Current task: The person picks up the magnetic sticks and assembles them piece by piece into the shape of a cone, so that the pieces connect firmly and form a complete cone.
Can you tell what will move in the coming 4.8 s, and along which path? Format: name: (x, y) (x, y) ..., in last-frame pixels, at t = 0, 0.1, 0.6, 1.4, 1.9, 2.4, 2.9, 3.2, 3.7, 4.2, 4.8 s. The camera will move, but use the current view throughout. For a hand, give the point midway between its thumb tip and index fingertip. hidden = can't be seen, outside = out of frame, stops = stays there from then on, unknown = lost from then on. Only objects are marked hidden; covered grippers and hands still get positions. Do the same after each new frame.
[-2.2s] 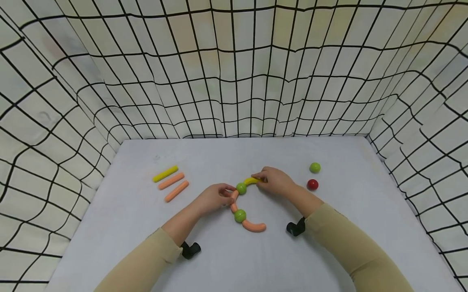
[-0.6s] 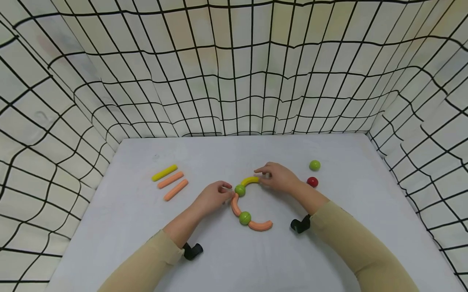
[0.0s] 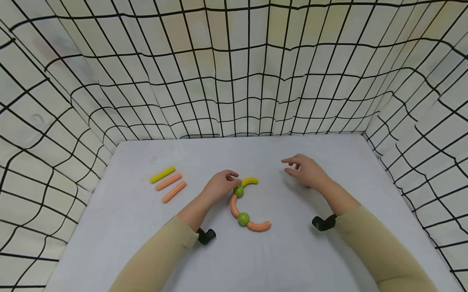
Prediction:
green magnetic ball: (312, 166) (312, 166) (312, 166) (312, 166) (311, 166) (313, 165) (307, 164) (301, 165) (291, 169) (278, 177) (265, 184)
left hand: (231, 179) (232, 178) (237, 178) (241, 181) stops
right hand: (275, 166) (281, 165) (305, 165) (303, 166) (303, 165) (304, 165) (297, 164) (292, 165) (281, 170) (268, 178) (255, 184)

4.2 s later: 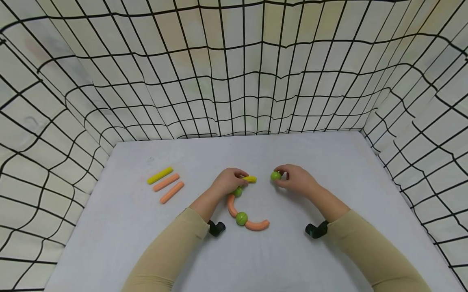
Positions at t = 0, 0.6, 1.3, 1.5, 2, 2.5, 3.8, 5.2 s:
curved chain of magnetic sticks and balls: (231, 206) (231, 206) (231, 205) (231, 206) (231, 206) (231, 206) (230, 207) (239, 215)
green magnetic ball: (276, 176) (263, 183) (260, 183) (260, 183) (260, 183) (260, 183) (260, 184) (256, 186)
right hand: (266, 177) (253, 183) (251, 183) (251, 183) (251, 182) (252, 183) (250, 225) (262, 206)

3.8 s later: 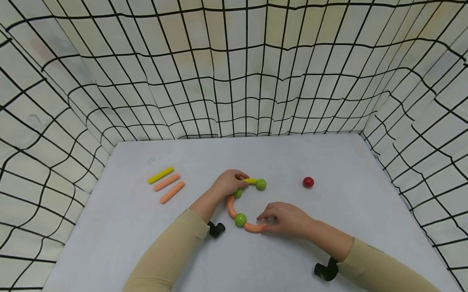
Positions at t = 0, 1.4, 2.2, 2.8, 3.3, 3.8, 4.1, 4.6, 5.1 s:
curved chain of magnetic sticks and balls: (231, 208) (240, 216) (243, 216) (244, 216) (243, 216) (243, 217) (244, 217) (244, 216) (248, 215)
left hand: (239, 181) (234, 186) stops
right hand: (251, 225) (262, 207) (261, 196) (263, 199) (257, 198) (255, 197) (254, 195) (252, 194) (252, 190)

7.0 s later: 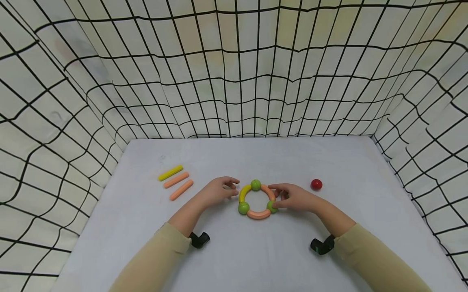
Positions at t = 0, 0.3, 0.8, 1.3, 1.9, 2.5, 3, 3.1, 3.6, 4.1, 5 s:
straight orange magnetic stick: (181, 190) (181, 190) (181, 190) (186, 188) (186, 187) (197, 181) (213, 178) (217, 177) (234, 175) (250, 171) (257, 178)
left hand: (230, 187) (210, 182) (184, 179) (180, 181) (181, 181) (193, 177) (210, 175) (213, 174) (229, 170) (244, 169) (250, 177)

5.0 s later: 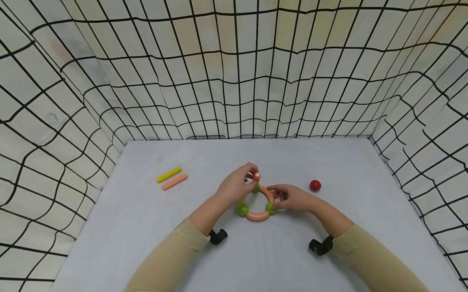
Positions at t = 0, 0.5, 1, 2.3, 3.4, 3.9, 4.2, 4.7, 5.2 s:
straight orange magnetic stick: (175, 182) (175, 182) (175, 182) (175, 182) (182, 179) (182, 179) (183, 179) (190, 181) (205, 182)
left hand: (249, 178) (243, 174) (220, 171) (176, 173) (175, 177) (175, 177) (177, 177) (186, 176) (201, 178)

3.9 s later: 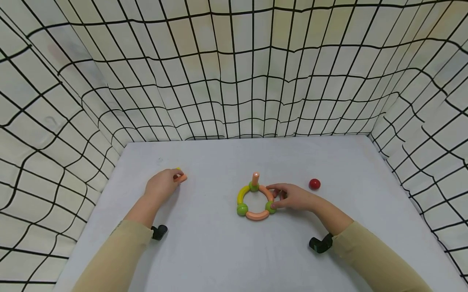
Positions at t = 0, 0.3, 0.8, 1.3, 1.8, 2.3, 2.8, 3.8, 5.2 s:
straight orange magnetic stick: (180, 179) (181, 179) (187, 181) (203, 182) (217, 185) (228, 189) (236, 190) (243, 197) (244, 199)
left hand: (174, 178) (177, 178) (186, 176) (200, 179) (213, 183) (223, 186) (230, 186) (237, 195) (229, 206)

